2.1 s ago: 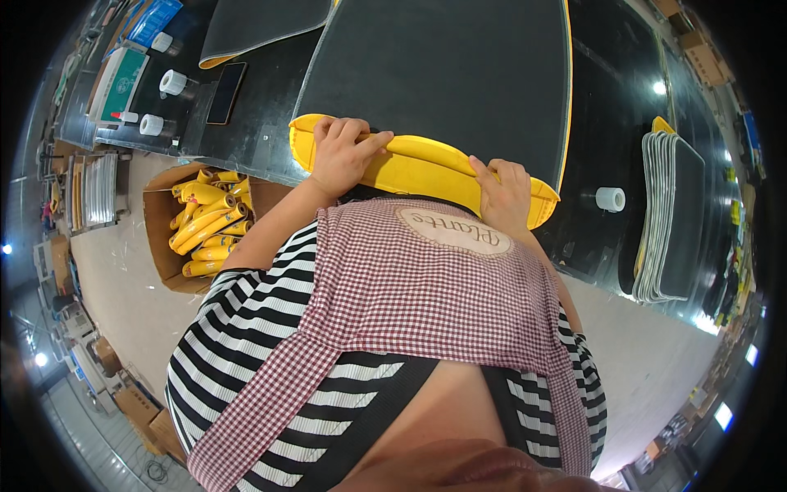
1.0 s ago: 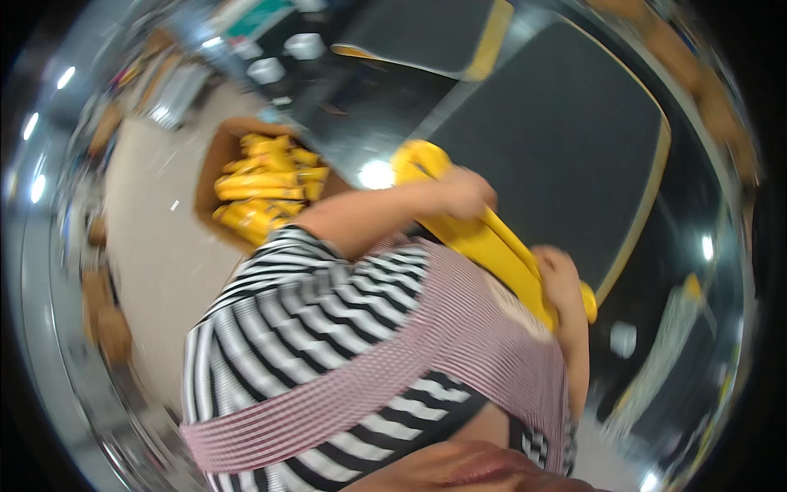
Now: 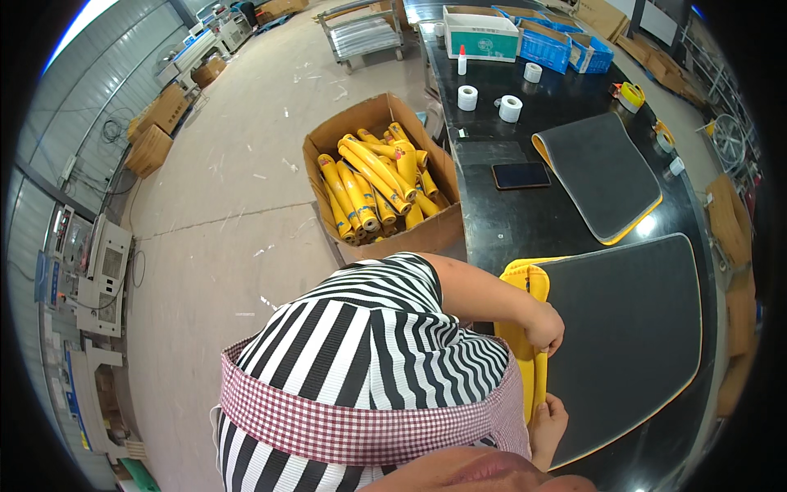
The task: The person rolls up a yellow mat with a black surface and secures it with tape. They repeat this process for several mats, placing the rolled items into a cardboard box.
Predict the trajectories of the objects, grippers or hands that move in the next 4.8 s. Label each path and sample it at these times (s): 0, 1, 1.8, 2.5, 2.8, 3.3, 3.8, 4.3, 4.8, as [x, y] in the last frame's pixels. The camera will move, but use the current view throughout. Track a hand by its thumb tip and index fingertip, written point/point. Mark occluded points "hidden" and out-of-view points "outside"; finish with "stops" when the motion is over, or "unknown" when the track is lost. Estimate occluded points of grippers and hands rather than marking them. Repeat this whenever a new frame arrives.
yellow mat with black backing: [611, 342] [611, 343] [606, 351] [585, 357] [585, 359] [588, 359] [597, 356] [601, 354] [628, 341]
left hand: [545, 351]/[546, 353] [544, 349]/[544, 330] [544, 336]/[546, 313] [535, 318]/[530, 296] [536, 317]/[542, 293] [538, 322]/[542, 298] [534, 308]/[542, 300] [527, 321]/[553, 313] [611, 331]/[633, 308]
right hand: [541, 404]/[539, 400] [527, 434]/[544, 412] [533, 429]/[547, 411] [536, 429]/[537, 428] [537, 429]/[541, 427] [533, 432]/[535, 438] [537, 437]/[544, 433] [526, 437]/[550, 431] [612, 408]/[619, 405]

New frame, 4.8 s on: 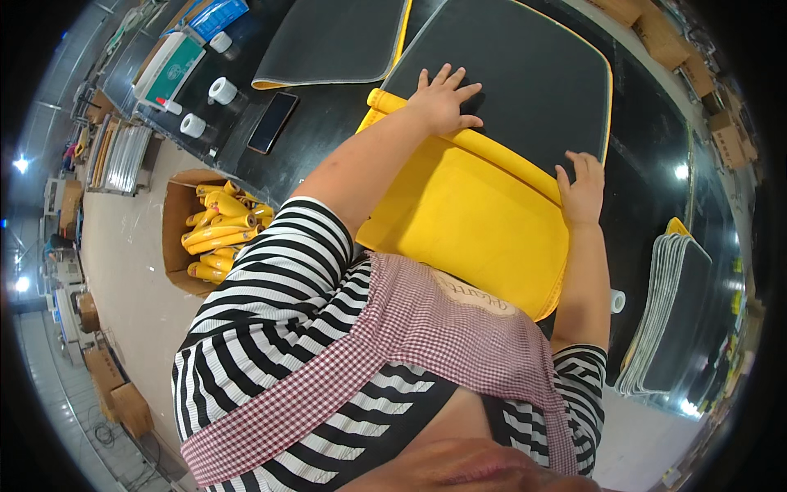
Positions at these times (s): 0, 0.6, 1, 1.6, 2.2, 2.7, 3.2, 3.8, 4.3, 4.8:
yellow mat with black backing: [504, 111] [510, 110] [503, 118] [488, 153] [504, 116] [509, 104] [463, 212] [465, 215] [483, 175] [497, 148]
left hand: [478, 123]/[475, 84] [454, 130]/[465, 111] [454, 152]/[457, 125] [464, 178]/[476, 149] [510, 133]/[511, 105] [491, 127]/[491, 101] [400, 205]/[400, 171] [370, 169]/[351, 144] [435, 124]/[443, 110] [467, 162]/[483, 130]
right hand: [563, 170]/[567, 161] [534, 176]/[559, 156] [540, 192]/[555, 180] [520, 238]/[532, 213] [531, 161]/[547, 138] [524, 146]/[545, 129] [543, 285]/[566, 262] [551, 280]/[571, 267] [508, 211]/[529, 188] [524, 179]/[544, 162]

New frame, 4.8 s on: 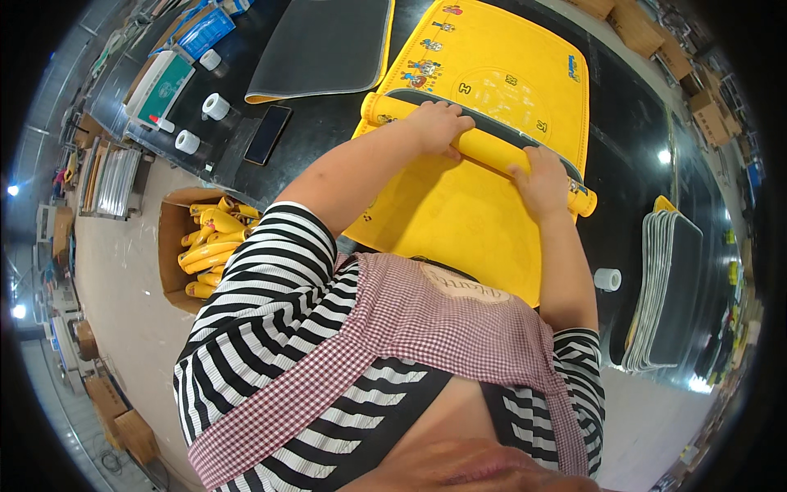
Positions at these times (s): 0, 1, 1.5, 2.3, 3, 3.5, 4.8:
yellow mat with black backing: [482, 145] [461, 231] [456, 229] [485, 205] [471, 203] [469, 203] [464, 201]
roll of clear tape: [606, 279] [606, 279] [606, 279] [606, 279] [611, 236] [497, 213] [472, 227]
left hand: [455, 160]/[467, 130] [340, 191]/[337, 174] [344, 202]/[342, 195] [467, 222]/[493, 189] [472, 227]/[493, 190] [500, 209]/[510, 190] [445, 212]/[464, 190]
right hand: [510, 171]/[527, 154] [578, 271]/[571, 261] [579, 258]/[569, 252] [534, 214]/[543, 194] [604, 226]/[604, 218] [491, 202]/[493, 194] [489, 222]/[501, 164]

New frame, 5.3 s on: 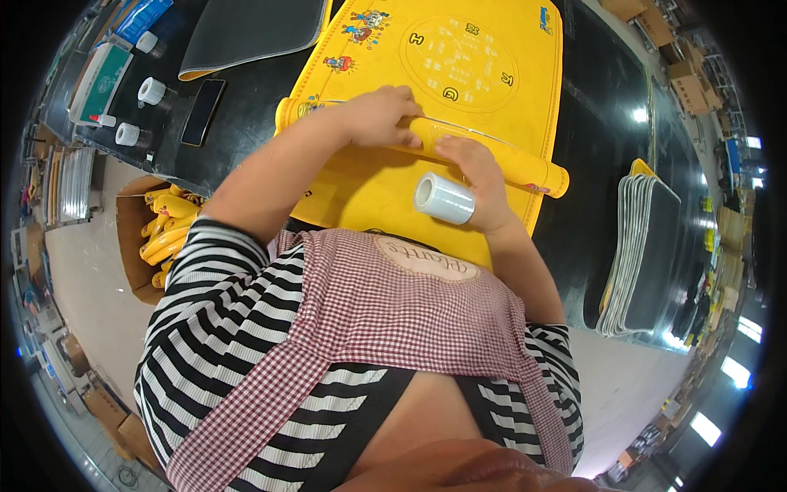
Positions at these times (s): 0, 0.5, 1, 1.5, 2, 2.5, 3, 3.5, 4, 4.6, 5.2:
yellow mat with black backing: [424, 137] [434, 95] [435, 96] [436, 108] [446, 67] [425, 153] [442, 85] [445, 53] [220, 60] [151, 265] hidden
roll of clear tape: [444, 199] [458, 66] [454, 129] [465, 87] [459, 95] [443, 214] [476, 48] [448, 169] [572, 240] [572, 226] [583, 235]
left hand: [413, 142]/[420, 118] [425, 102]/[429, 73] [419, 117]/[427, 84] [421, 114]/[429, 91] [435, 79]/[439, 51] [419, 158]/[423, 123] [431, 109]/[439, 67] [445, 72]/[440, 45] [233, 96]/[224, 94] [147, 258]/[146, 281] [284, 148]/[269, 138]
right hand: [434, 188]/[444, 142] [452, 70]/[447, 68] [443, 135]/[443, 104] [447, 99]/[452, 81] [457, 91]/[452, 75] [435, 203]/[438, 166] [468, 57]/[466, 47] [442, 172]/[442, 139] [574, 235]/[571, 228] [584, 221]/[571, 219] [597, 235]/[583, 241]

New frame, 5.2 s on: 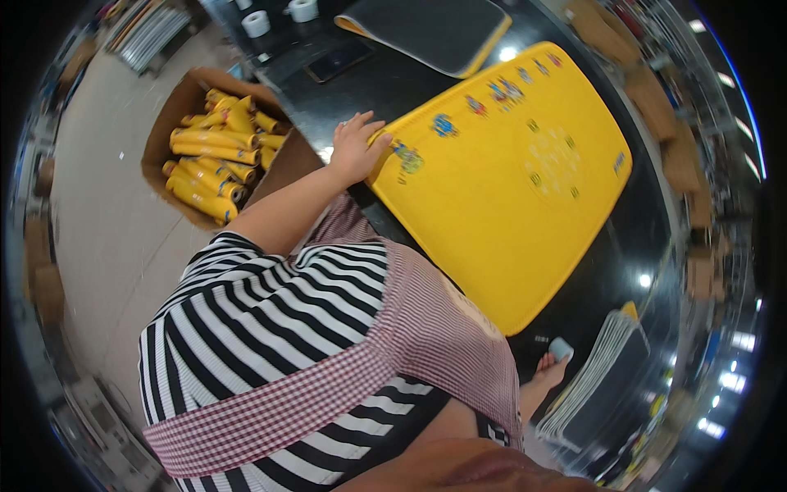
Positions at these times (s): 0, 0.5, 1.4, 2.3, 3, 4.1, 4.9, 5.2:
yellow mat with black backing: [609, 387] [609, 387] [609, 387] [535, 143] [600, 111] [636, 96] [504, 184] [511, 173]
left hand: [390, 140]/[380, 122] [401, 150]/[400, 121] [397, 156]/[403, 135] [491, 230]/[516, 190] [518, 96]/[525, 88] unknown
right hand: [569, 355]/[555, 355] [540, 345]/[552, 347] [498, 297]/[518, 289] [527, 177]/[516, 177] unknown

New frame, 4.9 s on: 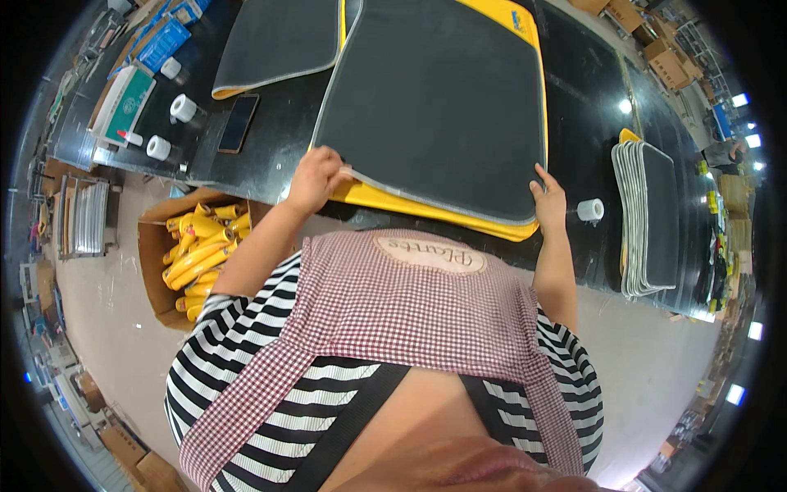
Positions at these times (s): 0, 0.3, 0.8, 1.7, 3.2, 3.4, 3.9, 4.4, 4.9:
yellow mat with black backing: [437, 113] [431, 101] [430, 99] [430, 109] [431, 106] [431, 106] [430, 104] [433, 97] [438, 77]
left hand: [349, 172]/[344, 167] [356, 141]/[346, 146] [395, 165]/[406, 151] [395, 167]/[399, 164] [374, 156]/[355, 151] [374, 154]/[358, 147] [363, 162]/[359, 154] [364, 153]/[368, 138] [412, 99]/[391, 66]
right hand: [534, 185]/[539, 168] [476, 185]/[476, 171] [474, 163]/[471, 156] [471, 180]/[469, 178] [500, 178]/[502, 174] [500, 179]/[506, 179] [501, 188]/[501, 179] [497, 184]/[501, 166] [487, 111]/[501, 87]

